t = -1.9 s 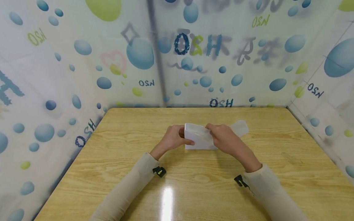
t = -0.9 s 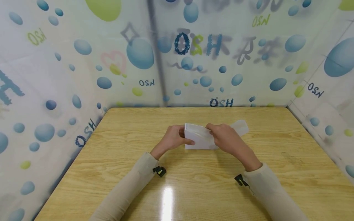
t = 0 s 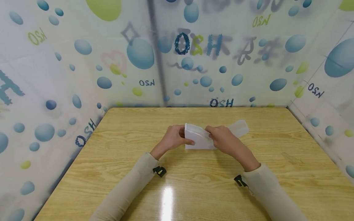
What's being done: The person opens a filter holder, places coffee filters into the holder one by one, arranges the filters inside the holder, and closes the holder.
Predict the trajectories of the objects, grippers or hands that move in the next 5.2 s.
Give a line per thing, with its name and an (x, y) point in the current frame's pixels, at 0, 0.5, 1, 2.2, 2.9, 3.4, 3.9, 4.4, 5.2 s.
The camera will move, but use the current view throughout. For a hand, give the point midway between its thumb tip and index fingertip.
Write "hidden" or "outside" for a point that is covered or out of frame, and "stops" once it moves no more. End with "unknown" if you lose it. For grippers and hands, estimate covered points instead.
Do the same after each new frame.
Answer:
right hand: (204, 135) (204, 136) (205, 137) (203, 139) (205, 138) (208, 133) (212, 128) (225, 120) (234, 120)

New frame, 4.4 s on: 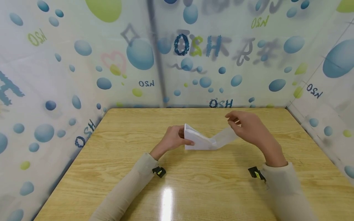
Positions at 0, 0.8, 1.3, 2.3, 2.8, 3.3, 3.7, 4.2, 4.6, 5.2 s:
right hand: (224, 120) (233, 120) (235, 126) (236, 127) (234, 126) (232, 125) (231, 125) (227, 123) (226, 123) (223, 123)

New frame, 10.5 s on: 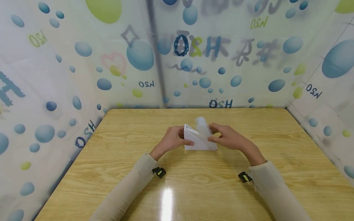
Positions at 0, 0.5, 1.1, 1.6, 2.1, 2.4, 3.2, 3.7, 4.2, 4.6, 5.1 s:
left hand: (191, 139) (191, 138) (191, 138) (190, 139) (191, 139) (191, 139) (191, 139) (185, 142) (170, 129) (157, 119) (149, 99)
right hand: (204, 135) (203, 136) (202, 137) (202, 138) (202, 138) (201, 138) (208, 136) (214, 130) (216, 130) (218, 128) (225, 100)

